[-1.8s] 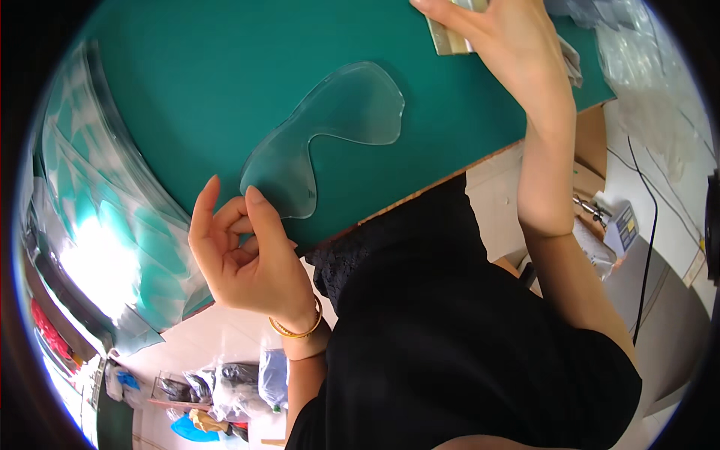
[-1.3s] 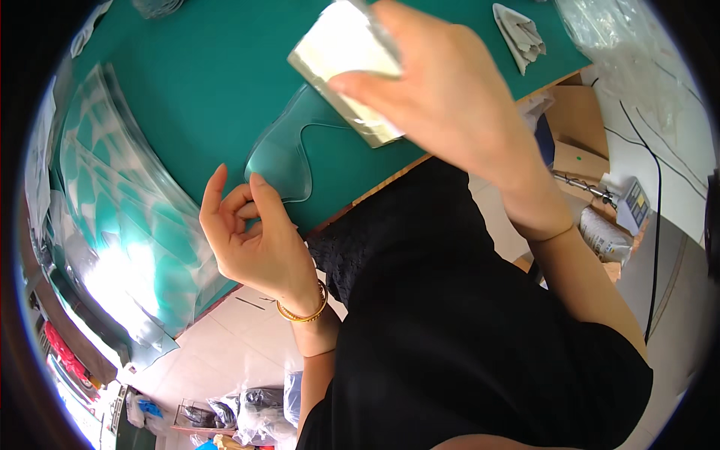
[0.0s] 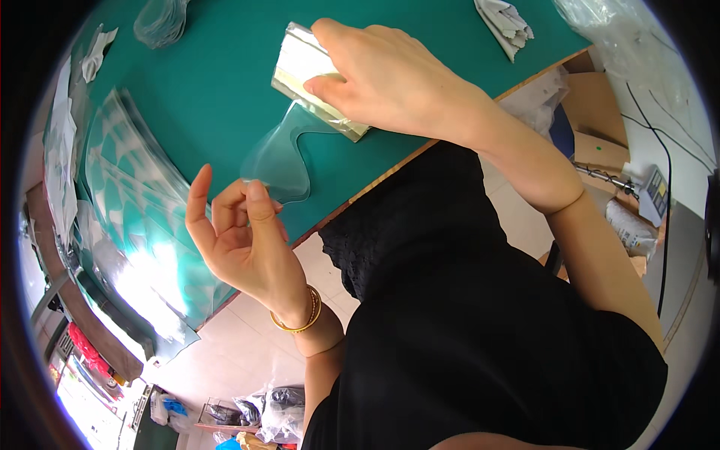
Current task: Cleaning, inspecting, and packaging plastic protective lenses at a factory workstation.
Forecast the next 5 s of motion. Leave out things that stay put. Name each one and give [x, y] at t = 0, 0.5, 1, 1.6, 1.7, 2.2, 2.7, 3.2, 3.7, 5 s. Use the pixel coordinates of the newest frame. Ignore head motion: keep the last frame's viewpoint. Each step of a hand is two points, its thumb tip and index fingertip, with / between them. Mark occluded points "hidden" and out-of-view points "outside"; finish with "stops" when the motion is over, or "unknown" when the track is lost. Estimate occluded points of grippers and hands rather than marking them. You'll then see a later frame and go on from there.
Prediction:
gold and white squeegee card: [315, 79] [302, 83] [278, 99] [257, 164] [259, 163] [383, 7] stops
white wiping cloth: [505, 25] [505, 25] [505, 25] [505, 25] [505, 25] [505, 25] [505, 25] [505, 25] [388, 81] [310, 130]
clear goggle lens: [287, 141] [287, 151] [284, 164] [328, 91] [328, 91] [308, 114] outside outside hidden hidden
clear goggle lens: hidden hidden hidden hidden hidden hidden outside [294, 144] [300, 130] [301, 155]
left hand: [257, 180]/[208, 169] [268, 202]/[231, 187] [282, 206]/[235, 186] [280, 215]/[236, 196] [273, 224]/[234, 207] [297, 148]/[273, 127] outside [206, 101]/[193, 63] [313, 201]/[249, 162] [318, 192]/[261, 160]
right hand: [317, 83]/[348, 64] [295, 77]/[320, 60] [273, 106]/[296, 84] [271, 184]/[286, 153] [267, 165]/[282, 133] outside outside [345, 101]/[325, 85] [378, 65]/[371, 48] [313, 132]/[295, 123]

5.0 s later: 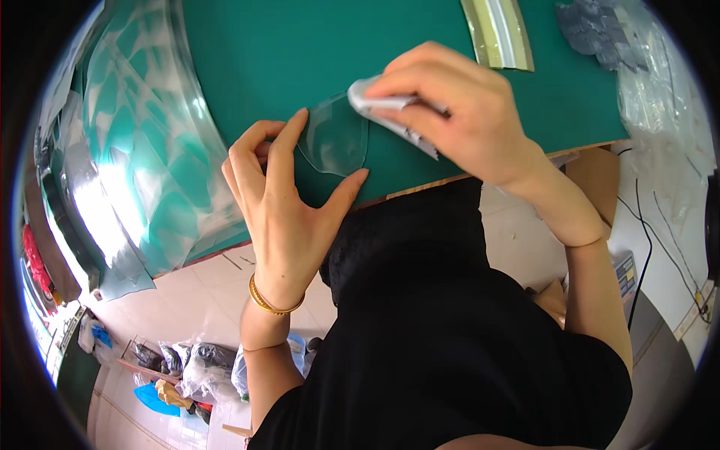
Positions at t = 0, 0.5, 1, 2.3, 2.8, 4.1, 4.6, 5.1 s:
white wiping cloth: [391, 110] [315, 154] [494, 122] [582, 104] stops
clear goggle lens: [340, 126] [389, 91] [366, 113] stops
lens-shaped clear film: hidden hidden hidden [120, 119] [112, 188] [378, 111] stops
left hand: [347, 174]/[304, 115] [343, 179]/[298, 127] [344, 181]/[298, 126] [125, 192]/[121, 182] [123, 226]/[132, 198] [313, 164]/[277, 137] stops
right hand: [383, 111]/[374, 93] [345, 156]/[342, 148] [511, 112]/[516, 104] [99, 55]/[110, 57] [204, 234]/[176, 221] [457, 97]/[458, 109] [451, 94]/[457, 108] [449, 96]/[456, 109]

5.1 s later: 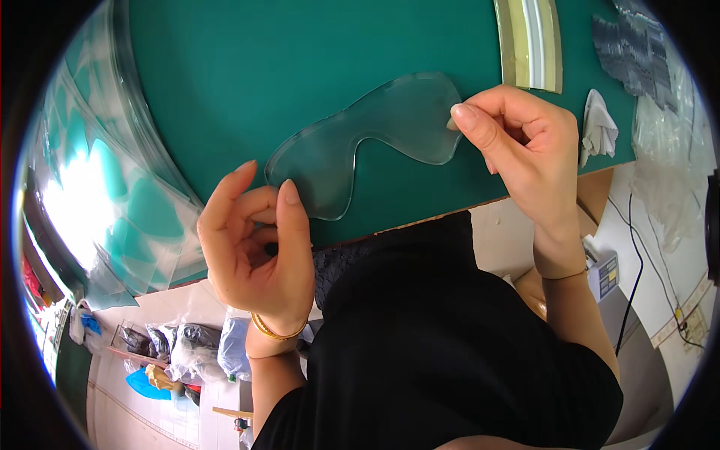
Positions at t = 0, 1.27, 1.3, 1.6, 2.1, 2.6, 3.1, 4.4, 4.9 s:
gold and white squeegee card: [529, 42] [442, 85] [442, 84] [517, 80] [437, 77] [368, 79] [341, 78] [277, 121] [252, 133]
clear goggle lens: [360, 126] [360, 126] [360, 126] [360, 126] [360, 126] [360, 126] [300, 166] [282, 195] [280, 204]
lens-shaped clear film: [362, 128] [341, 141] [337, 142] [363, 119] [346, 160] [322, 175] [303, 179] [284, 205] [282, 213]
left hand: [291, 191]/[244, 164] [283, 171]/[253, 146] [282, 172]/[252, 147] [283, 170]/[254, 143] [304, 189]/[251, 153] [287, 196]/[229, 168] [296, 228]/[233, 186] [280, 214]/[225, 189] [270, 215]/[207, 192]
right hand: [456, 113]/[461, 125] [459, 104]/[499, 74] [456, 105]/[495, 79] [528, 93]/[561, 72] [441, 94]/[477, 65] [378, 105]/[410, 45] [364, 104]/[379, 46] [291, 145]/[311, 80] [277, 156]/[283, 87]

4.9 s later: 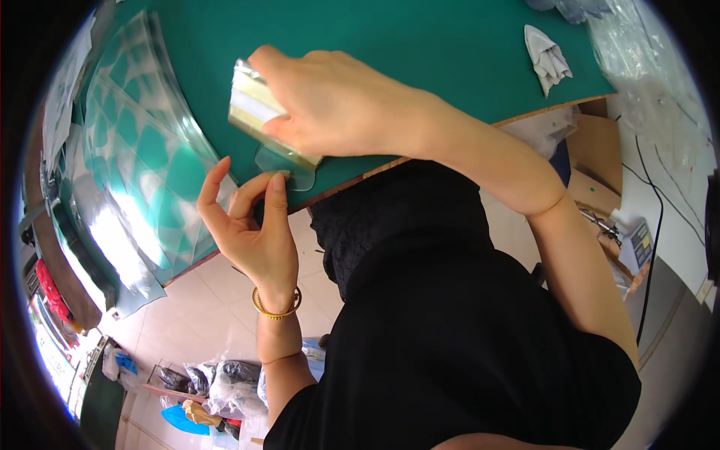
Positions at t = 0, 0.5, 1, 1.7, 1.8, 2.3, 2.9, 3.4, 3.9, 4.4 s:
gold and white squeegee card: [261, 110] [292, 92] [310, 62] [311, 61] [308, 61] [301, 63] [292, 88] [273, 107] outside [464, 4]
clear goggle lens: [286, 164] [286, 157] [302, 120] [299, 119] [298, 119] [298, 126] [296, 137] [365, 45] [329, 73] outside
lens-shaped clear film: [286, 164] [284, 158] [301, 121] [298, 119] [298, 119] [298, 126] [296, 137] [365, 45] [329, 73] outside
left hand: [279, 178]/[230, 163] [282, 193]/[251, 170] [291, 144]/[287, 128] [289, 147]/[292, 137] [288, 149]/[290, 139] [287, 153]/[288, 146] [288, 156]/[289, 146] [278, 165]/[264, 158] [305, 109]/[280, 81] outside
right hand: [280, 126]/[280, 80] [297, 104]/[305, 60] [309, 58]/[325, 23] [313, 56]/[330, 19] [310, 56]/[326, 18] [305, 70]/[311, 32] [303, 99]/[310, 58] [281, 119]/[287, 76] outside outside

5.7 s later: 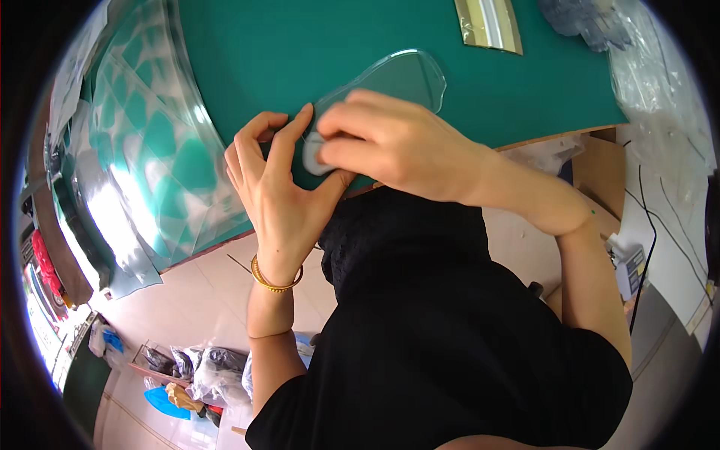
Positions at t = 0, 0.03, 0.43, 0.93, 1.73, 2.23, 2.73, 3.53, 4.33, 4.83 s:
white wiping cloth: [315, 153] [314, 148] [319, 136] [414, 79] [572, 74] stops
clear goggle lens: [382, 84] [396, 74] [395, 73] [354, 106] [365, 104] stops
lens-shaped clear film: hidden hidden hidden hidden hidden hidden hidden [126, 140] outside [163, 185]
clear plastic backing sheet: hidden hidden hidden hidden [156, 160] [161, 146] [175, 144] [154, 167] [104, 201] [104, 337]
left hand: [345, 165]/[306, 116] [347, 164]/[309, 115] [345, 168]/[308, 119] [342, 172]/[303, 123] [154, 205]/[132, 193] [105, 171]/[112, 158] [107, 157]/[110, 146] [92, 165]/[96, 149] [105, 159]/[86, 160] [174, 241]/[178, 222]
right hand: [371, 140]/[348, 136] [361, 135]/[338, 133] [357, 130]/[339, 120] [414, 87]/[414, 73] [593, 59]/[588, 39] [104, 135]/[101, 136] [126, 154]/[111, 124] [98, 156]/[92, 138] unknown

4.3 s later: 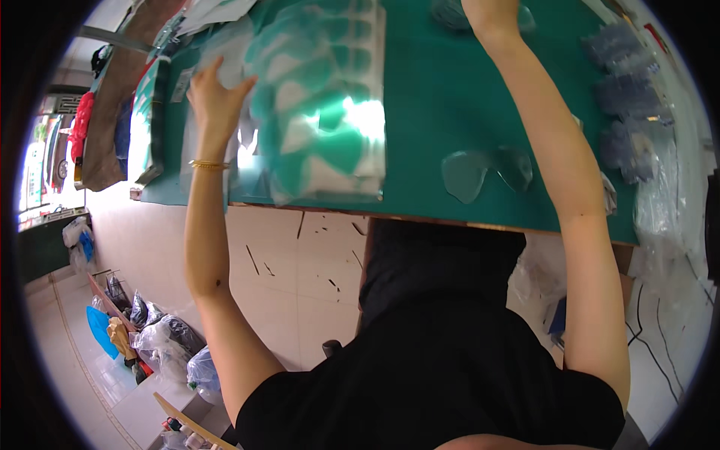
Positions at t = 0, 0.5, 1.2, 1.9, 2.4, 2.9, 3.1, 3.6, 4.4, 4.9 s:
lens-shaped clear film: [484, 16] [447, 124] [510, 212] [507, 265] [495, 171] [488, 173] [490, 169] [490, 169] [489, 169] [480, 175]
clear plastic backing sheet: [231, 101] [300, 150] hidden hidden hidden hidden hidden hidden hidden hidden
left hand: [257, 73]/[234, 59] [423, 153]/[429, 147] [462, 225]/[457, 216] [468, 275]/[480, 254] [439, 194]/[429, 156] [441, 182]/[423, 151] [440, 181]/[422, 150] [440, 182]/[422, 150] [439, 181]/[422, 150] [436, 178]/[416, 147]
right hand: outside [538, 174]/[543, 152] [554, 218]/[554, 225] [544, 252]/[548, 246] [541, 184]/[538, 190] unknown

